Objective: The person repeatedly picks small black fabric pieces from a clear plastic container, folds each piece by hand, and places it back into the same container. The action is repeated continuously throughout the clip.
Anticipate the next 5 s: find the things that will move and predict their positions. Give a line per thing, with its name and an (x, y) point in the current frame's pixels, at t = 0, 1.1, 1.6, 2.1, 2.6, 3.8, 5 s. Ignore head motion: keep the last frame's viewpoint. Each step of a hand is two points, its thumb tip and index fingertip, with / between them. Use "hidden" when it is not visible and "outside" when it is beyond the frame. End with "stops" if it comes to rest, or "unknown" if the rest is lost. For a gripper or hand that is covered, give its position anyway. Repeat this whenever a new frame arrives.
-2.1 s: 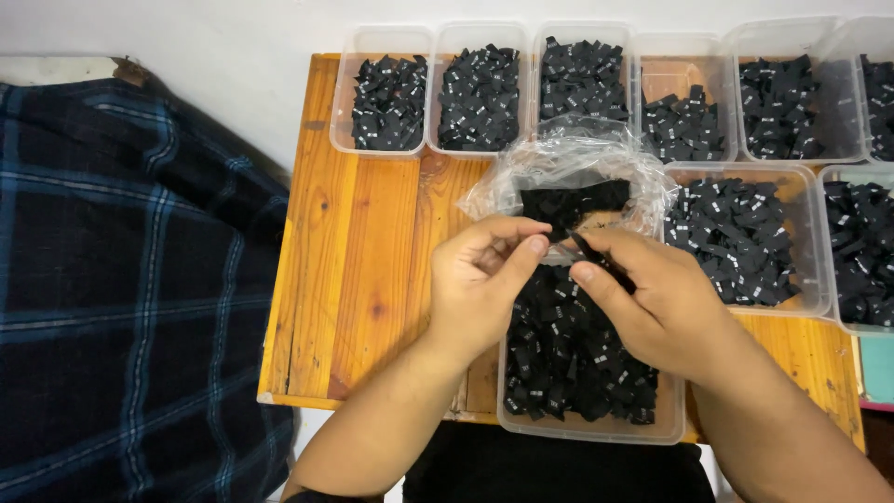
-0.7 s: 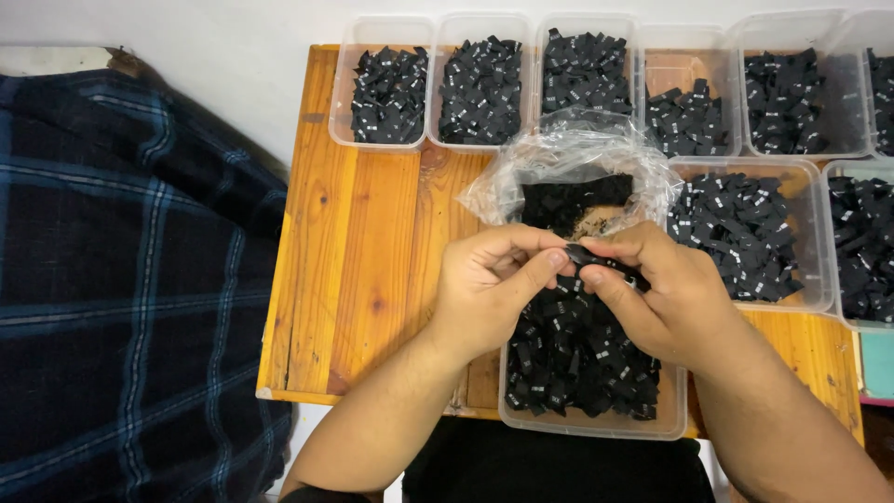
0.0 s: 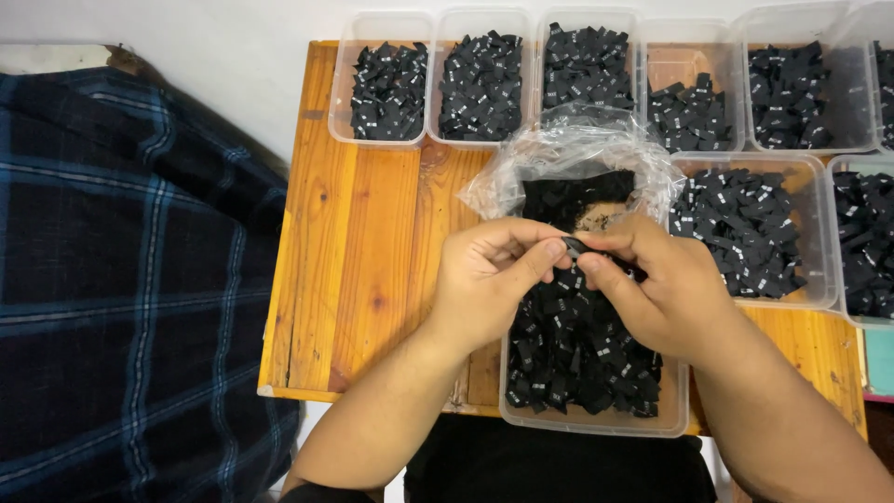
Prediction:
black thread snips: (603, 257) (593, 256) (595, 256) (609, 231) (627, 245) (642, 74) (573, 313)
small black fabric label: (567, 245) (562, 239) (564, 241) (561, 231) (576, 261) hidden hidden
left hand: (560, 248)/(566, 242) (554, 242)/(558, 235) (558, 246)/(560, 238) (554, 241)/(558, 224) (548, 245)/(575, 259) (504, 244)/(500, 255) (481, 230)/(490, 219)
right hand: (591, 265)/(588, 241) (591, 263)/(587, 248) (586, 265)/(585, 245) (608, 244)/(600, 214) (584, 256)/(582, 259) (619, 80)/(630, 95) (595, 318)/(586, 300)

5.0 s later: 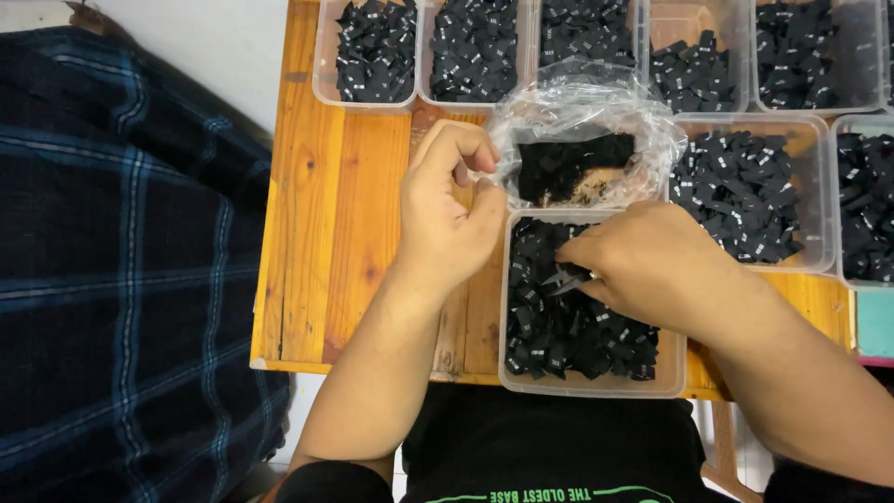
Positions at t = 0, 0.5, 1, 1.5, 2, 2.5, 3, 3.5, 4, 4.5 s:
black thread snips: (570, 279) (625, 226) (659, 199) (698, 185) (682, 184) (705, 180) (713, 180) (703, 182) (713, 175) (716, 25)
small black fabric label: hidden (565, 218) (579, 188) (618, 176) (609, 178) (611, 172) (617, 182) (618, 181) (620, 180) hidden
left hand: (478, 190)/(488, 177) (566, 230)/(582, 179) (569, 194)/(564, 185) (612, 175)/(604, 162) (608, 174)/(609, 159) (601, 182)/(605, 163) (590, 183)/(608, 163) (607, 195)/(609, 162) (605, 193)/(607, 159) (564, 150)/(568, 138)
right hand: (592, 284)/(584, 266) (580, 239)/(580, 239) (604, 198)/(593, 191) (633, 178)/(630, 165) (620, 181)/(619, 171) (641, 165)/(634, 155) (640, 167)/(645, 175) (635, 174)/(640, 179) (645, 169)/(641, 169) (656, 40)/(662, 54)

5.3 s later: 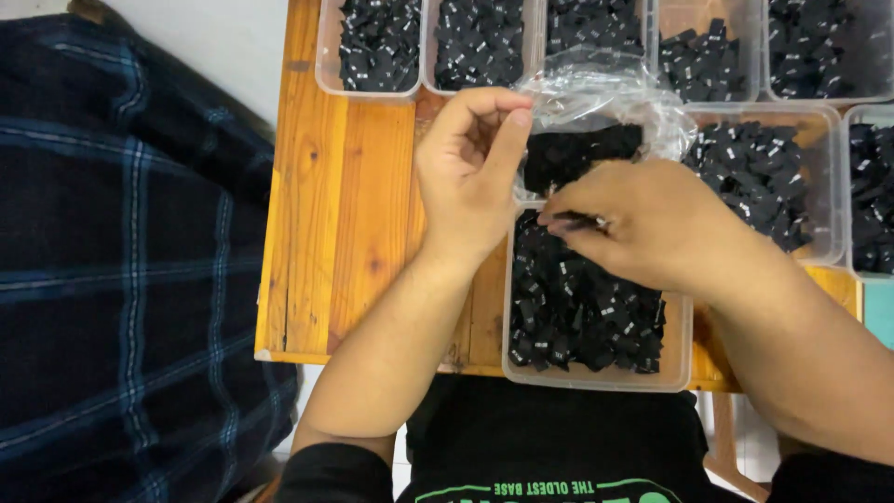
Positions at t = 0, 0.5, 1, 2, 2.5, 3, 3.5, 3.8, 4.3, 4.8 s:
black thread snips: (584, 222) (539, 273) (528, 273) (527, 282) (541, 260) (692, 222) (687, 247) (688, 236) (716, 186) (678, 199)
small black fabric label: hidden hidden hidden hidden hidden (608, 231) (613, 255) (613, 245) (621, 174) (602, 184)
left hand: (520, 112)/(527, 106) (520, 114)/(528, 107) (520, 104)/(523, 91) (518, 104)/(521, 93) (525, 104)/(527, 94) (613, 243)/(629, 197) (613, 265)/(614, 231) (619, 266)/(618, 228) (603, 192)/(604, 158) (602, 178)/(598, 164)
right hand: (568, 235)/(542, 221) (557, 279)/(524, 246) (552, 264)/(537, 257) (528, 295)/(534, 264) (546, 267)/(533, 255) (605, 241)/(613, 217) (616, 254)/(611, 238) (615, 255)/(614, 233) (644, 179)/(632, 185) (608, 197)/(609, 190)

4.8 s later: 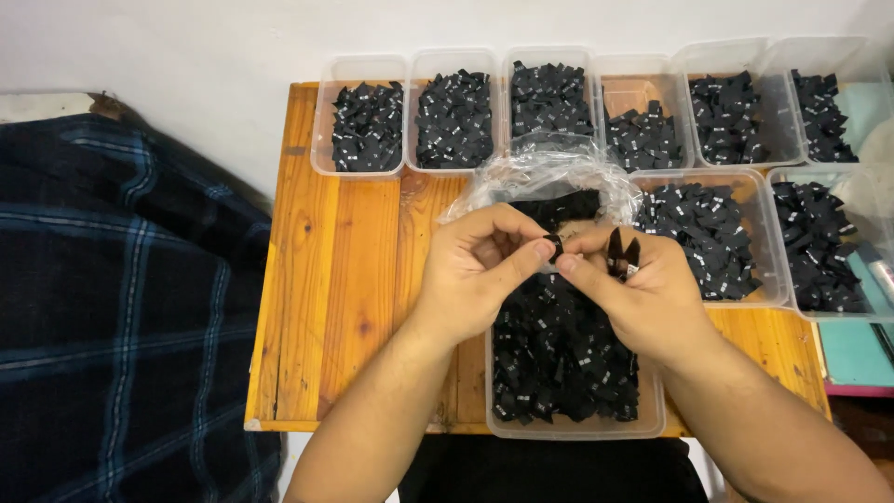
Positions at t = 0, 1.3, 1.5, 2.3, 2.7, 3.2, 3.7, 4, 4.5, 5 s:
black thread snips: (622, 258) (685, 166) (645, 150) (626, 213) (559, 309) (558, 308) (544, 308) (574, 300) (615, 297) (629, 283)
small black fabric label: (555, 249) (617, 152) (602, 136) hidden hidden hidden hidden hidden hidden hidden
left hand: (552, 245)/(548, 234) (512, 225)/(530, 208) (497, 219)/(520, 204) (487, 210)/(508, 202) (484, 209)/(504, 204) (492, 216)/(513, 210) (491, 218)/(515, 212) (512, 225)/(531, 219) (557, 289)/(562, 286) (554, 285)/(556, 267)
right hand: (564, 259)/(563, 253) (621, 162)/(629, 169) (615, 146)/(610, 163) (599, 215)/(590, 184) (585, 313)/(552, 281) (575, 314)/(557, 287) (566, 313)/(576, 301) (555, 315)/(553, 304) (572, 335)/(571, 321) (577, 312)/(576, 302)

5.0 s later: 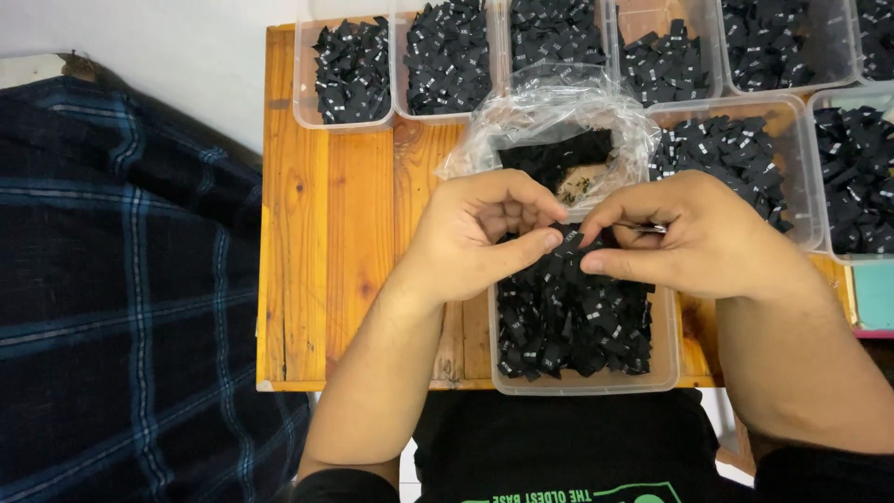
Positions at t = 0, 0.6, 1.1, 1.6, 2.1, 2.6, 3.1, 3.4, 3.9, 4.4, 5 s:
black thread snips: (645, 229) (669, 208) (657, 187) (672, 177) (655, 184) (639, 188) (630, 183) (639, 173) (631, 181) (631, 168) (619, 155)
small black fabric label: (570, 236) (586, 220) (579, 193) (596, 178) (571, 195) (555, 189) (555, 181) (539, 184) (551, 194) (560, 187) (548, 179)
left hand: (559, 235)/(561, 216) (568, 244)/(571, 219) (573, 225)/(572, 215) (540, 186)/(542, 183) (549, 192)/(552, 185) (559, 204)/(560, 184) (552, 189)/(549, 173) (542, 189)/(536, 181) (560, 204)/(550, 150) (547, 194)/(559, 177) (543, 188)/(541, 180)
right hand: (587, 264)/(586, 253) (603, 226)/(605, 224) (591, 195)/(593, 198) (601, 194)/(594, 190) (585, 210)/(584, 204) (568, 203)/(575, 202) (564, 194)/(569, 189) (585, 183)/(581, 169) (574, 190)/(572, 196) (576, 178)/(581, 179) (606, 171)/(582, 148)

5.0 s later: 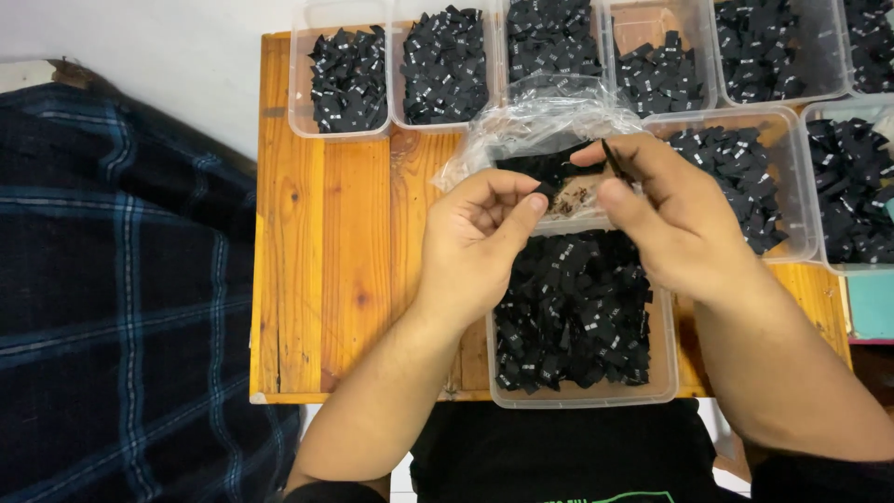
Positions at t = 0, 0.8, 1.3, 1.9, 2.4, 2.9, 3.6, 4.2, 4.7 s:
black thread snips: (617, 168) (570, 205) stops
right hand: (605, 184)/(579, 161) (568, 214)/(553, 214) (562, 221)/(549, 214) (561, 222)/(545, 213) (560, 220)/(546, 214) stops

